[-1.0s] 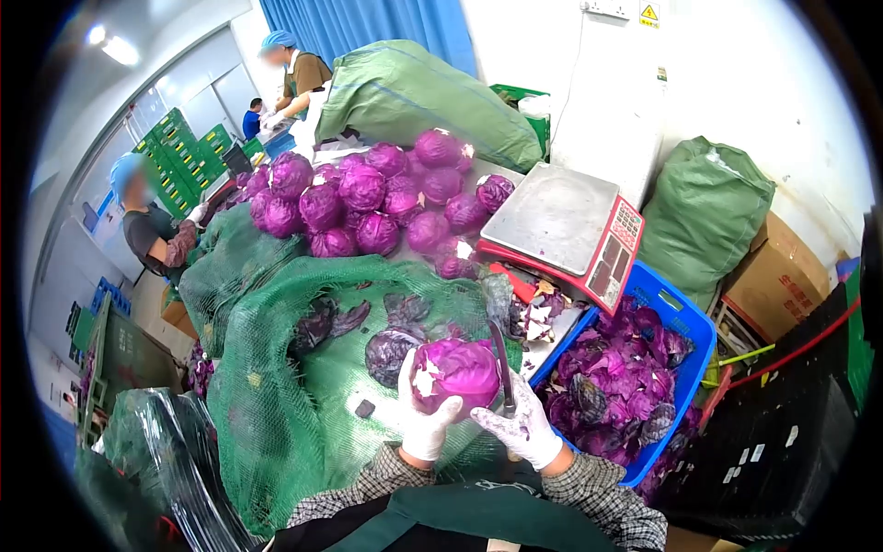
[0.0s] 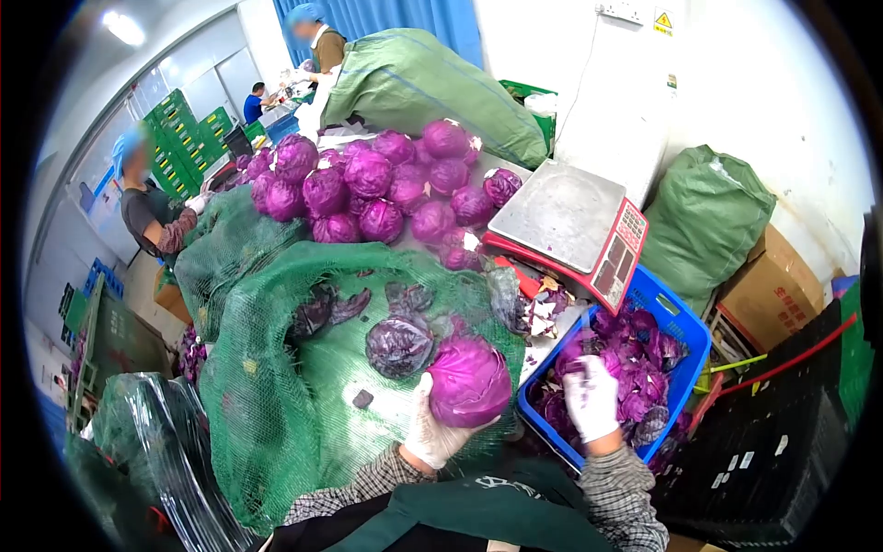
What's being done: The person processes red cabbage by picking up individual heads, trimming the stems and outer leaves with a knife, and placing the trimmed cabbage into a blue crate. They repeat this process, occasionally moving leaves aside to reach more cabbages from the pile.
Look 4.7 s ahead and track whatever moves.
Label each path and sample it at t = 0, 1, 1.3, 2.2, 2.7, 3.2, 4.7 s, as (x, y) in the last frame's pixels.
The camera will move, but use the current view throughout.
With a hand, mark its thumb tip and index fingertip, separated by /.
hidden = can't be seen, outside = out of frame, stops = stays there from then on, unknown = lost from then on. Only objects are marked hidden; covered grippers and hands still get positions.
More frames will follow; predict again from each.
red cabbage head: (468, 382) (468, 384) (483, 396) (481, 394) (470, 408) (475, 415) (454, 403)
curved knife: hidden (600, 346) (532, 363) (533, 379) (542, 384) (493, 392) (553, 364)
left hand: (423, 374)/(463, 360) (509, 406)/(502, 362) (433, 381)/(472, 359) (445, 398)/(463, 361) (452, 434)/(467, 365) (466, 436)/(477, 371) (411, 406)/(438, 370)
right hand: (567, 375)/(576, 362) (577, 373)/(598, 341) (509, 407)/(526, 365) (495, 417)/(517, 370) (533, 397)/(527, 379) (494, 429)/(499, 391) (522, 397)/(516, 390)

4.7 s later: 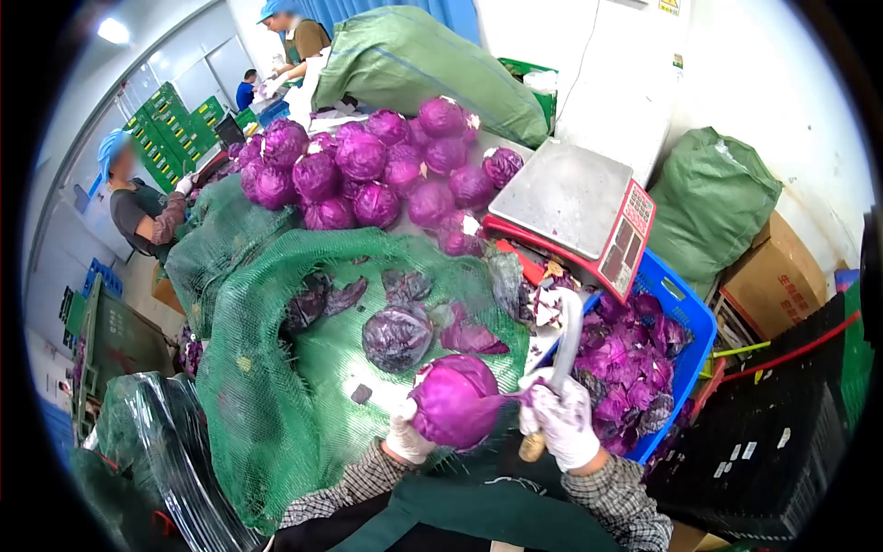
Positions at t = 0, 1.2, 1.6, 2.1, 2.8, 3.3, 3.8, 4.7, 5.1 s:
red cabbage head: (455, 402) (466, 429) (454, 406) (464, 389) (461, 399) (464, 390) (431, 423) (467, 387) (495, 404)
curved knife: (561, 362) (494, 403) (523, 386) (482, 403) (506, 375) (500, 371) (493, 366) (505, 380) (578, 368)
white cabbage stem piece: hidden hidden (465, 399) (481, 381) (488, 320) (500, 327) stops
left hand: (410, 408)/(438, 365) (430, 424)/(482, 383) (460, 439)/(447, 360) (483, 420)/(441, 352) (471, 429)/(435, 358) (478, 422)/(443, 355) (437, 465)/(405, 382) (482, 424)/(439, 359) (496, 436)/(480, 364)
right hand: (528, 396)/(521, 388) (496, 454)/(494, 407) (511, 422)/(508, 410) (499, 427)/(502, 418) (499, 389)/(498, 378) (489, 379)/(481, 370) (502, 393)/(499, 390) (499, 410)/(505, 387) (514, 384)/(516, 369)

